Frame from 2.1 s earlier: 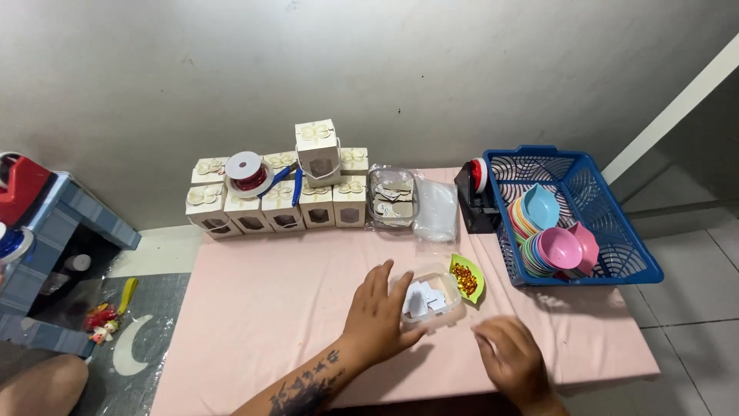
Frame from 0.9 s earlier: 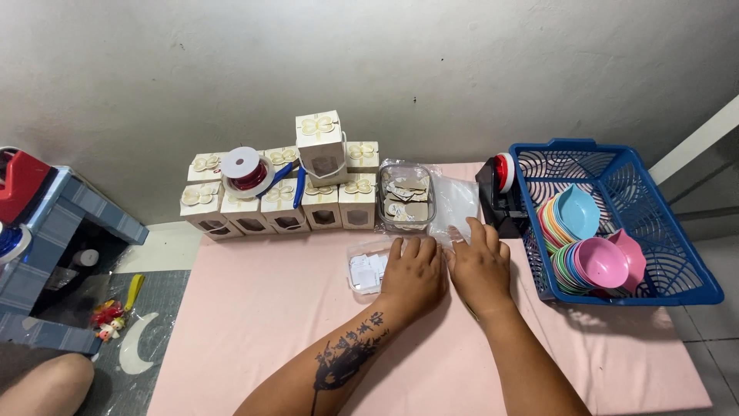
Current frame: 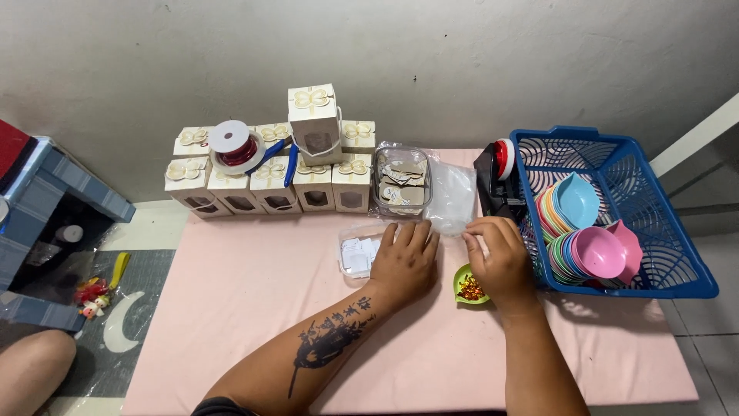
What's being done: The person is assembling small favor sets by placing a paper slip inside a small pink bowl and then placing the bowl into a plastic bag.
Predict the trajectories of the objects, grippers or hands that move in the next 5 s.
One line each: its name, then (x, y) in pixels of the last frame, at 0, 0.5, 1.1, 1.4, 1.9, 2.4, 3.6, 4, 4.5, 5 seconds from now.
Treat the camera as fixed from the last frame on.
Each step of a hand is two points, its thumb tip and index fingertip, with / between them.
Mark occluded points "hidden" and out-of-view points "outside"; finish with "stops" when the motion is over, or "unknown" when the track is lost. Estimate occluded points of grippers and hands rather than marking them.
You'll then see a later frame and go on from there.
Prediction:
clear plastic bag: (451, 205) (445, 237) (379, 226) (376, 224) (372, 230) (372, 238) (341, 238) (339, 249) (332, 245) (339, 250)
left hand: (431, 261)/(434, 234) (423, 257)/(401, 222) (356, 245)/(361, 232) (347, 233)/(352, 227) (334, 229)/(343, 223) (333, 232)/(346, 228) (322, 236)/(325, 200) (329, 243)/(350, 209) (341, 252)/(349, 214) (346, 254)/(355, 220)
right hand: (466, 230)/(468, 235) (504, 228)/(494, 228) (404, 226)/(413, 224) (410, 232)/(413, 223) (406, 236)/(409, 222) (402, 238)/(402, 227) (363, 270)/(357, 268) (345, 287)/(325, 263) (342, 312)/(339, 253) (359, 296)/(345, 256)

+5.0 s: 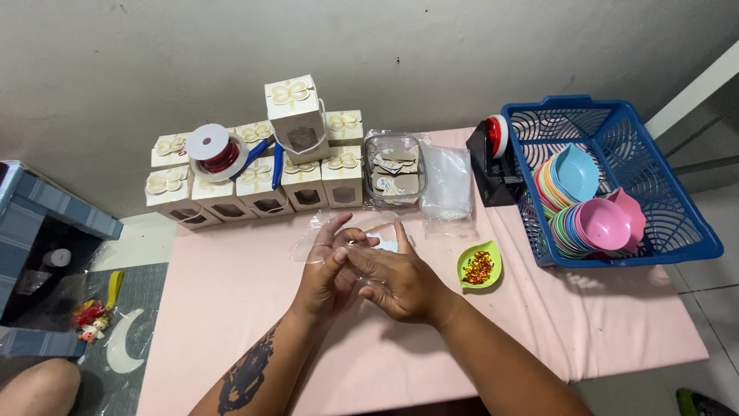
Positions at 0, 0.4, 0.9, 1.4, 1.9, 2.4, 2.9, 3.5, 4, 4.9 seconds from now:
small clear plastic box of paper slips: (385, 236) (385, 236) (376, 246) (378, 245) (391, 254) stops
clear plastic bag: (335, 248) (341, 246) (320, 239) (323, 239) (333, 240) (334, 243) (334, 242) (341, 244) (332, 231) (348, 220)
small pink bowl: (604, 224) (604, 224) (604, 224) (604, 224) (604, 224) (604, 224) (604, 216) (445, 258) (364, 247) (363, 242)
left hand: (344, 251)/(349, 214) (335, 240)/(343, 213) (327, 229)/(327, 208) (323, 228)/(322, 208) (335, 235)/(338, 209) (338, 238)/(342, 209) (333, 240)/(341, 210) (320, 238)/(346, 209) (331, 234)/(346, 205) (363, 245)/(370, 219)
right hand: (361, 293)/(342, 253) (389, 260)/(384, 254) (416, 229)/(417, 220) (410, 240)/(411, 220) (430, 241)/(435, 235) (559, 222)/(556, 214) (590, 240)/(590, 230) (474, 265)/(464, 271) (383, 262)/(375, 266) (372, 259)/(371, 260)

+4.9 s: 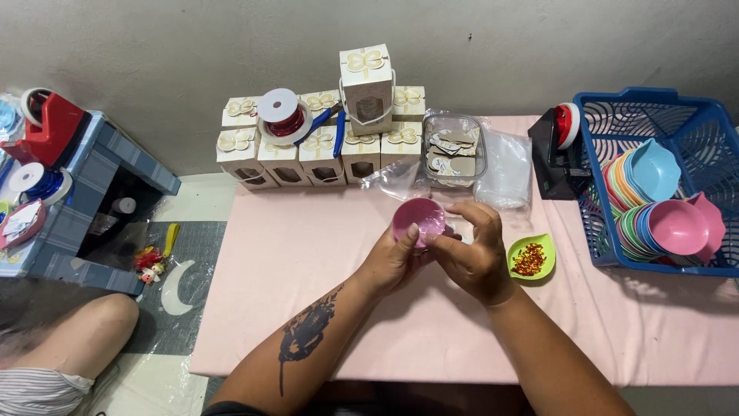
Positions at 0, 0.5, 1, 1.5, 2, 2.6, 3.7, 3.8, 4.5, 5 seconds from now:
clear plastic bag: (405, 198) (394, 215) (398, 215) (404, 226) (419, 230) (421, 221) (430, 214) (431, 217) (431, 220) (430, 224)
left hand: (416, 225)/(424, 200) (387, 210)/(409, 187) (421, 248)/(406, 184) (403, 227)/(394, 180) (422, 254)/(389, 182) (404, 224)/(393, 179) (406, 218)/(399, 182) (410, 222)/(405, 186) (414, 213)/(412, 194) (413, 214)/(410, 194)
right hand: (428, 238)/(427, 239) (423, 252)/(425, 241) (431, 237)/(439, 235) (428, 244)/(432, 238) (438, 237)/(444, 238) (454, 226)/(459, 220) (461, 221)/(462, 209) (454, 225)/(459, 210) (453, 222)/(450, 221) (459, 217)/(451, 214)

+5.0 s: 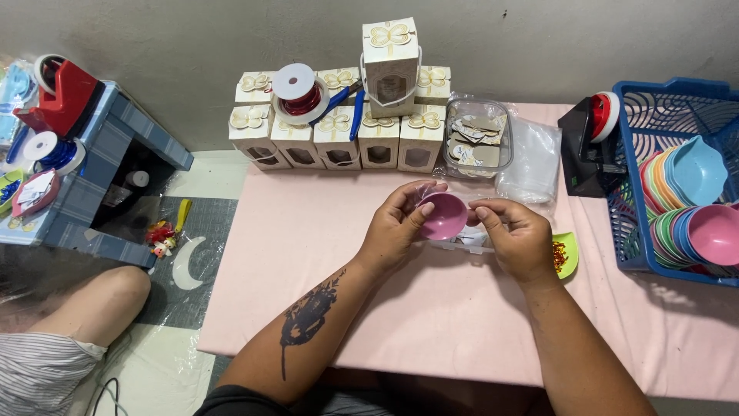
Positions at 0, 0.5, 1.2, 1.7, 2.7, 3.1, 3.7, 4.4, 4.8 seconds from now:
clear plastic bag: (448, 213) (450, 203) (446, 197) (439, 193) (437, 194) (439, 190) (436, 188) (438, 192) (438, 196)
small pink bowl: (441, 215) (423, 203) (418, 199) (417, 197) (411, 197) (410, 196) (407, 194) (416, 195) (422, 199)
white paper slip: hidden hidden hidden hidden (460, 220) (482, 182) (488, 180) (458, 187) (444, 192)
left hand: (431, 202)/(429, 180) (406, 188)/(415, 179) (398, 182)/(408, 175) (392, 187)/(403, 177) (389, 188)/(398, 178) (383, 185)/(396, 176) (387, 182)/(401, 174) (392, 185)/(406, 173) (398, 187)/(412, 174)
right hand: (480, 208)/(472, 204) (504, 203)/(503, 189) (546, 396)/(528, 395) (462, 231)/(462, 223) (473, 221)/(469, 204) (498, 185)/(501, 169) (505, 178)/(506, 172) (488, 190)/(476, 184) (474, 204)/(461, 193)

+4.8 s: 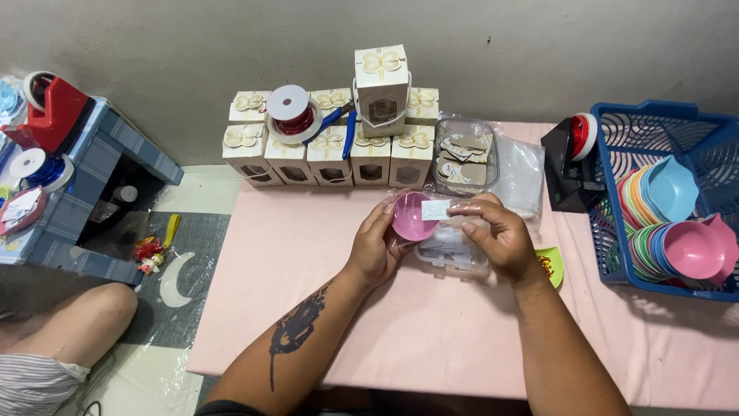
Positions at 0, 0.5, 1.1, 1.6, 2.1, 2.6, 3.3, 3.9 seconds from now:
small pink bowl: (413, 216) (415, 216) (419, 217) (420, 218) (416, 230) (414, 231) (410, 226) (411, 234)
white paper slip: (435, 210) (429, 214) (418, 223) (421, 221) (420, 233) (415, 232) hidden hidden
left hand: (390, 205)/(404, 192) (392, 205)/(404, 191) (394, 208)/(402, 189) (433, 243)/(419, 197) (434, 246)/(419, 205) (429, 242)/(420, 205) (407, 217)/(420, 202) (425, 242)/(427, 216)
right hand: (464, 222)/(451, 211) (453, 225)/(446, 212) (449, 226)/(444, 220) (453, 220)/(448, 222) (453, 221)/(453, 230) (457, 220)/(450, 226) (444, 241)/(443, 224) (438, 229)/(441, 226)

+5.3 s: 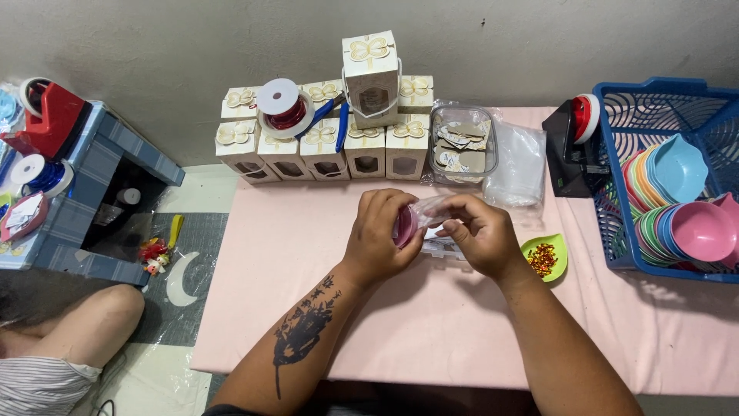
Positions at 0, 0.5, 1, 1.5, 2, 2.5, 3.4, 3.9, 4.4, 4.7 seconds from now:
clear plastic bag: (424, 216) (426, 217) (424, 218) (434, 217) (425, 225) (427, 225) (428, 232) (428, 239) (424, 239) (420, 242)
small pink bowl: (404, 226) (407, 227) (407, 228) (416, 233) (413, 236) (411, 239) (407, 244) (412, 245) hidden hidden
left hand: (422, 231)/(414, 202) (426, 234)/(419, 203) (420, 233)/(414, 205) (416, 227)/(420, 207) (413, 231)/(418, 213) (409, 230)/(409, 231) stops
right hand: (441, 218)/(442, 204) (436, 224)/(436, 208) (438, 230)/(440, 220) (431, 230)/(438, 200) (432, 231)/(432, 216) (436, 233)/(438, 213) (427, 239)/(424, 218) (431, 236)/(431, 236) (418, 247)/(414, 233) (417, 245)/(413, 240)

